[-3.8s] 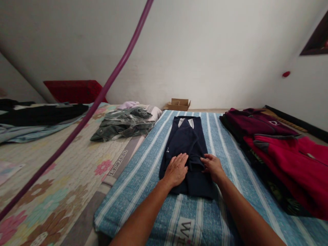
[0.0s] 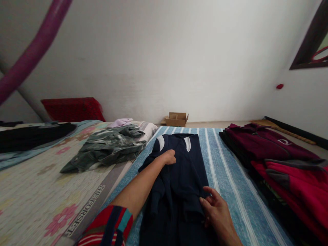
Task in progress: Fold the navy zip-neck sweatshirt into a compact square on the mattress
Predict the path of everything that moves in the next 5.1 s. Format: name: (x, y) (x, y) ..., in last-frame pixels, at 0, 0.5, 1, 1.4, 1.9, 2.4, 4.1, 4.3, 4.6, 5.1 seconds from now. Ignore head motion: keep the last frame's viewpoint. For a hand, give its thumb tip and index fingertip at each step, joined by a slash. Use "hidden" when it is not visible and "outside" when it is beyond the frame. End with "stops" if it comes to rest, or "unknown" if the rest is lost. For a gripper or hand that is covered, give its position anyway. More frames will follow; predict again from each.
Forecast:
navy zip-neck sweatshirt: (175, 184) (177, 183) (176, 176) (177, 177) (181, 177) (180, 174) (180, 170) (178, 170) (179, 173) (179, 187)
right hand: (199, 196)/(202, 189) (192, 198)/(188, 194) (181, 188)/(179, 183) (194, 180)/(190, 175) (199, 174)/(195, 163) (191, 171)/(188, 155) (194, 162)/(195, 150) (193, 160)/(194, 150) (193, 163)/(193, 152) (193, 165)/(193, 157)

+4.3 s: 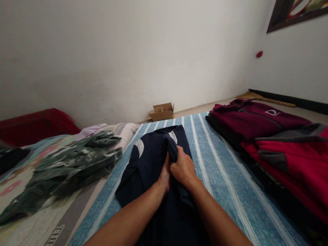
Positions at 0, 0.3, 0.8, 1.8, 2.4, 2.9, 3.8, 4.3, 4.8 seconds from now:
navy zip-neck sweatshirt: (159, 180) (159, 186) (161, 204) (157, 215) (163, 213) (161, 216) (159, 212) (157, 215) (160, 186)
left hand: (172, 152)/(182, 157) (172, 173)/(199, 180) (184, 216)/(203, 229) outside outside outside outside (147, 232)/(157, 218) (158, 170)/(159, 160)
right hand: (175, 163)/(176, 149) (176, 166)/(176, 151) (177, 168)/(177, 156) (164, 209)/(163, 201) (188, 238)/(184, 233) outside outside (178, 208)/(186, 193) (171, 185)/(174, 187)

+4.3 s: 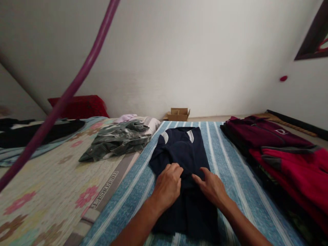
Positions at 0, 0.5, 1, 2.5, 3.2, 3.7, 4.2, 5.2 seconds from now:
navy zip-neck sweatshirt: (181, 174) (181, 162) (185, 154) (183, 164) stops
left hand: (178, 178)/(184, 173) (180, 152)/(181, 146) (180, 147)/(178, 151) (183, 143)/(181, 145) (185, 142)/(182, 143) (180, 143)/(179, 137) unknown
right hand: (195, 175)/(200, 170) (189, 164)/(191, 165) (169, 163)/(167, 156) unknown

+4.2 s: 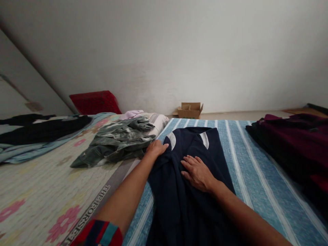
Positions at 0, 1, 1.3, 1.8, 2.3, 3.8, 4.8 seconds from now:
navy zip-neck sweatshirt: (189, 179) (191, 180) (194, 184) (196, 190) (196, 191) (192, 183) (199, 178)
right hand: (183, 172)/(180, 162) (185, 174)/(182, 160) (208, 171)/(204, 162) outside/(210, 215) (229, 242)/(214, 222) (197, 244)/(189, 209) (191, 240)/(186, 204)

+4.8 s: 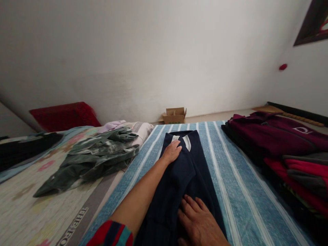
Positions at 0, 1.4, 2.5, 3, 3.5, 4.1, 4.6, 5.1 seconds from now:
navy zip-neck sweatshirt: (183, 181) (181, 183) (178, 200) (181, 198) (182, 197) (184, 198) (185, 198) (182, 205)
left hand: (181, 147)/(181, 142) (185, 164)/(181, 156) (156, 214)/(155, 207) (155, 212)/(152, 217) (155, 219)/(152, 210) (156, 238)/(155, 197) (154, 238)/(156, 202) (150, 207)/(150, 201)
right hand: (178, 245)/(173, 210) (184, 242)/(172, 210) outside/(172, 223) (201, 187)/(194, 173) (202, 180)/(196, 177) (204, 182)/(195, 178) (175, 200)/(179, 178) (178, 199)/(179, 179)

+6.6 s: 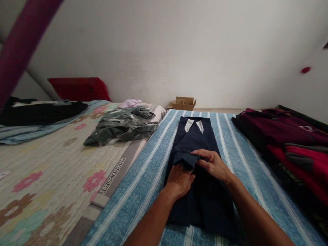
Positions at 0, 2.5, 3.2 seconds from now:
left hand: (194, 177)/(197, 164) (174, 189)/(165, 176) (171, 211)/(170, 191)
right hand: (197, 163)/(190, 157) (219, 231)/(210, 213) (212, 225)/(204, 214)

